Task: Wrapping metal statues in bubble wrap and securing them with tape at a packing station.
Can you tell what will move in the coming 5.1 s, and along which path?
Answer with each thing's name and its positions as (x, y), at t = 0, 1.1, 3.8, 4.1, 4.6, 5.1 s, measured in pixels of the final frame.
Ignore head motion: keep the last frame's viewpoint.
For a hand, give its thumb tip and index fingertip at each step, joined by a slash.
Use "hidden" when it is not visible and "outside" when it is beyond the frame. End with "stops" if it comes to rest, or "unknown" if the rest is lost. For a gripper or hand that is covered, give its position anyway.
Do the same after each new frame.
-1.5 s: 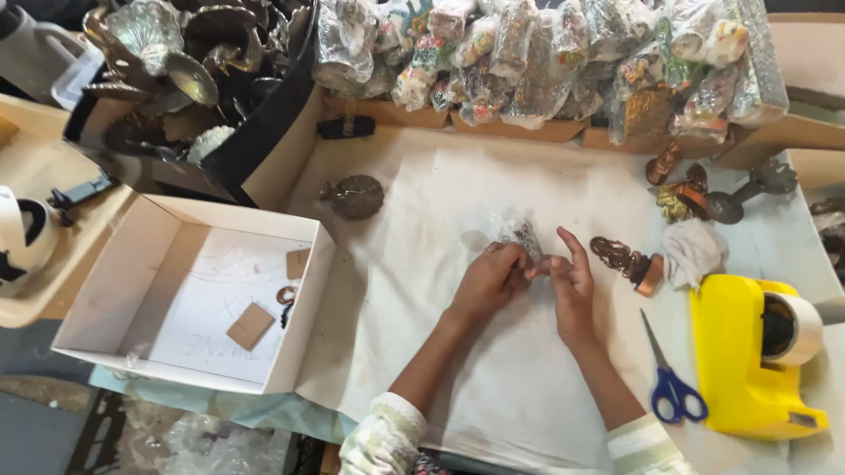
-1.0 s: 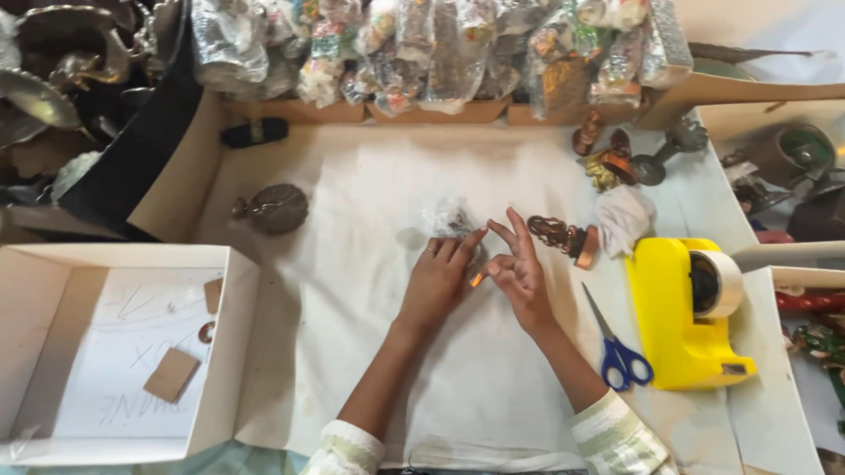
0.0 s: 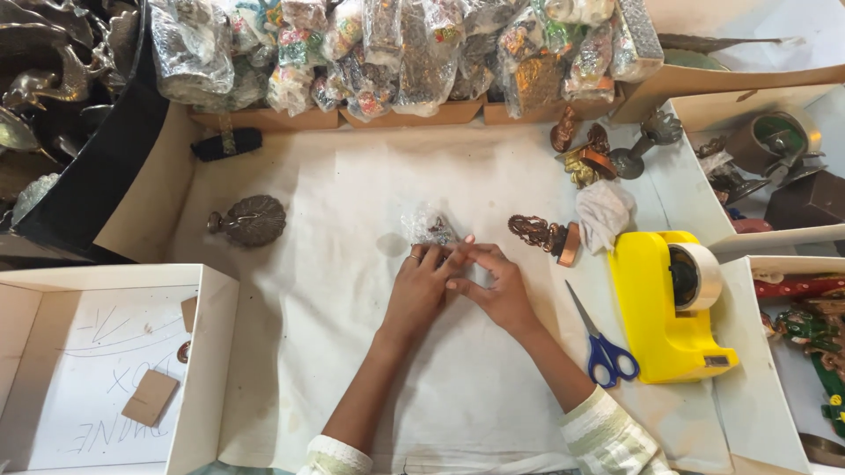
small bubble-wrapped metal statue: (433, 231) (448, 250) (451, 245) (454, 241) (454, 249) (464, 236)
left hand: (448, 278)/(471, 237) (444, 273)/(433, 216) (453, 272)/(466, 258) (457, 269)/(468, 258) (459, 275)/(470, 262) (463, 260)/(476, 242)
right hand: (448, 287)/(452, 251) (454, 281)/(458, 271) unknown

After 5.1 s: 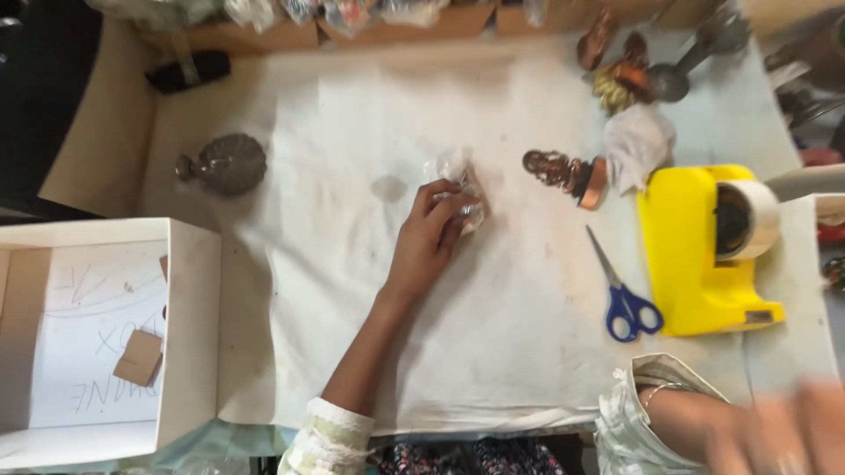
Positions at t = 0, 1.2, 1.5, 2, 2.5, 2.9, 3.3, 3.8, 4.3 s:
small bubble-wrapped metal statue: (458, 191) (477, 212) (471, 216) (464, 221) (468, 218) (468, 203) (459, 210) (457, 206) (466, 220)
left hand: (458, 220)/(473, 199) (475, 233)/(477, 199) (475, 245)/(479, 207) (478, 237)/(479, 206) (481, 236)/(478, 200) (466, 218)/(480, 201) (454, 205)/(464, 191) (452, 208)/(458, 172) (461, 221)/(470, 210)

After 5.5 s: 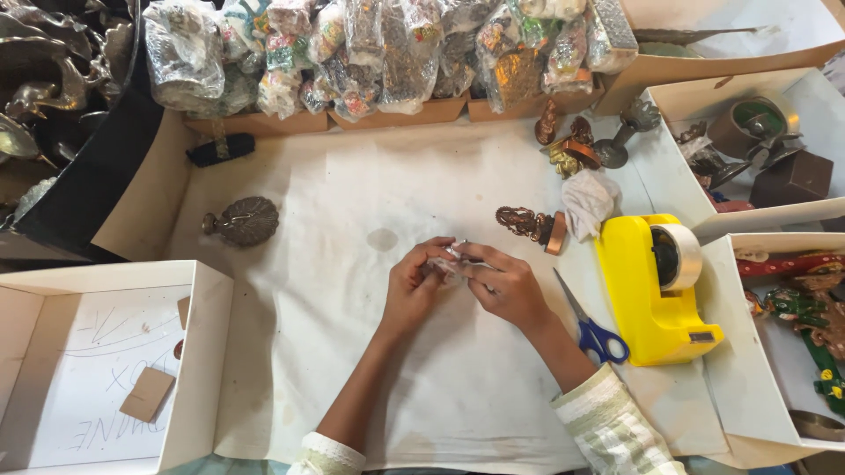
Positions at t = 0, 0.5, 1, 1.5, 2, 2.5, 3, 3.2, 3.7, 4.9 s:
strip of clear tape: hidden hidden hidden hidden (699, 307) (700, 326) (701, 326) (702, 331) (703, 336) (680, 381)
right hand: (472, 273)/(459, 267) (580, 284)/(574, 267) (710, 339)/(717, 326) (703, 312)/(713, 316) (710, 318)/(751, 308) (712, 334)/(765, 343) (702, 337)/(760, 340) (701, 339)/(759, 342) (700, 342)/(739, 358) (676, 379)/(708, 378)

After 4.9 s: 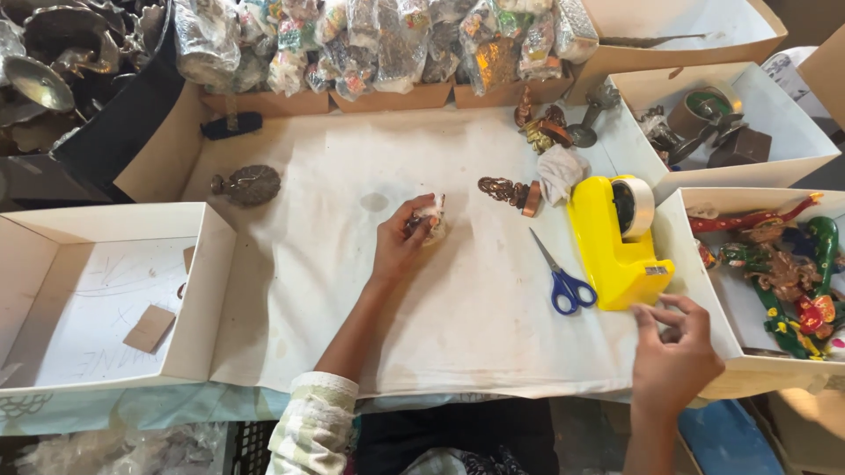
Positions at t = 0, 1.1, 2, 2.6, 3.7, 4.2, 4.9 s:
small bubble-wrapped metal statue: (430, 220) (438, 230) (442, 235) (438, 226) (420, 217) (417, 213) (419, 210)
strip of clear tape: (639, 306) (451, 224) hidden hidden hidden hidden hidden
left hand: (431, 220)/(432, 206) (433, 243)/(449, 221) (453, 240)/(447, 237) (436, 226)/(447, 216) (429, 234)/(412, 186) (417, 211)/(385, 172) (416, 210)/(412, 208)
right hand: (636, 306)/(662, 300) (447, 228)/(464, 215) (455, 238)/(481, 192) (441, 235)/(473, 205) (440, 244)/(453, 232) (439, 244)/(451, 231) (520, 221)/(524, 211)

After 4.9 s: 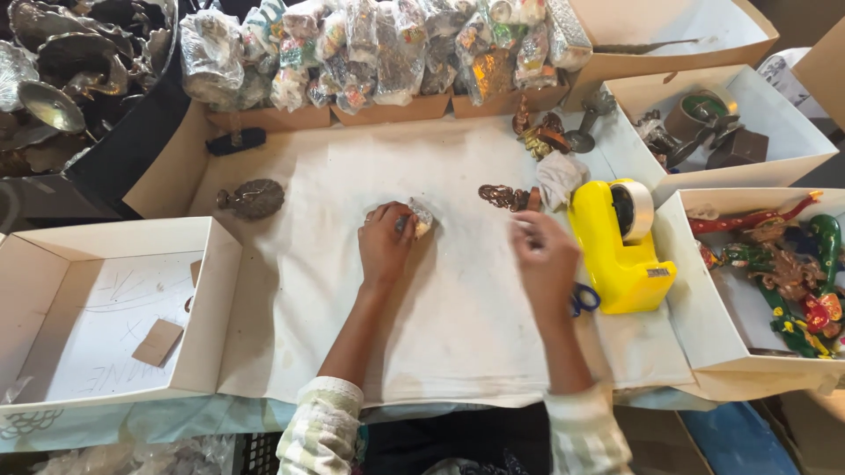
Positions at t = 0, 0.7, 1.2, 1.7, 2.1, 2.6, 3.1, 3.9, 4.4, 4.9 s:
strip of clear tape: hidden hidden hidden (645, 236) (645, 253) (648, 263) (647, 267) stops
left hand: (414, 217)/(410, 216) (411, 216)/(401, 198) (409, 216)/(402, 200) (409, 215)/(401, 200) (410, 216)/(404, 202) stops
right hand: (516, 227)/(520, 217) (648, 257)/(662, 260) (641, 251)/(653, 259) (649, 245)/(696, 238) (655, 264)/(703, 266) (650, 270)/(700, 264) (646, 274)/(697, 272) (649, 279)/(681, 279) (646, 280)/(665, 289) (651, 284)/(660, 296)

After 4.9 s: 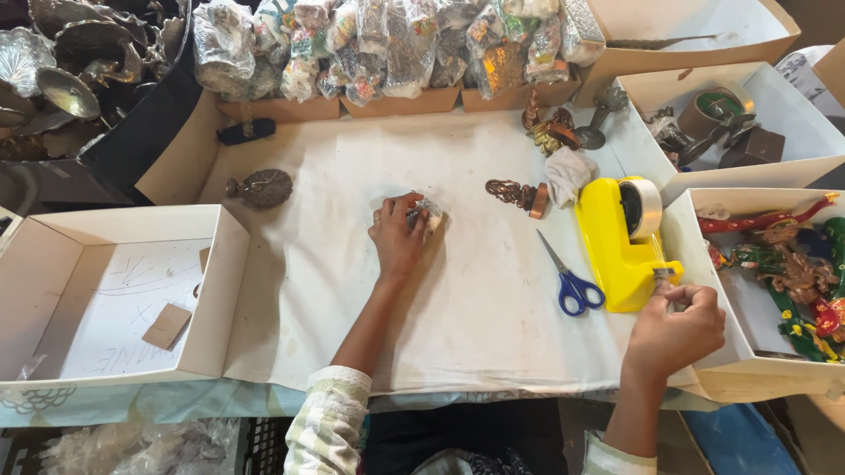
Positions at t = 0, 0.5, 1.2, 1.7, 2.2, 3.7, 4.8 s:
small bubble-wrapped metal statue: (426, 214) (428, 212) (429, 220) (431, 219) (435, 208) (417, 121) outside
strip of clear tape: (660, 277) (661, 282) (661, 299) (604, 297) (437, 197) hidden hidden
left hand: (423, 213)/(419, 199) (424, 214)/(419, 200) (427, 219)/(424, 202) (433, 219)/(425, 200) (434, 226)/(427, 196) (405, 104)/(408, 95) outside
right hand: (664, 289)/(673, 301) (661, 291)/(670, 305) (655, 300)/(668, 321) (595, 289)/(614, 295) (440, 221)/(433, 187) (459, 203)/(456, 197) (459, 209)/(460, 202)

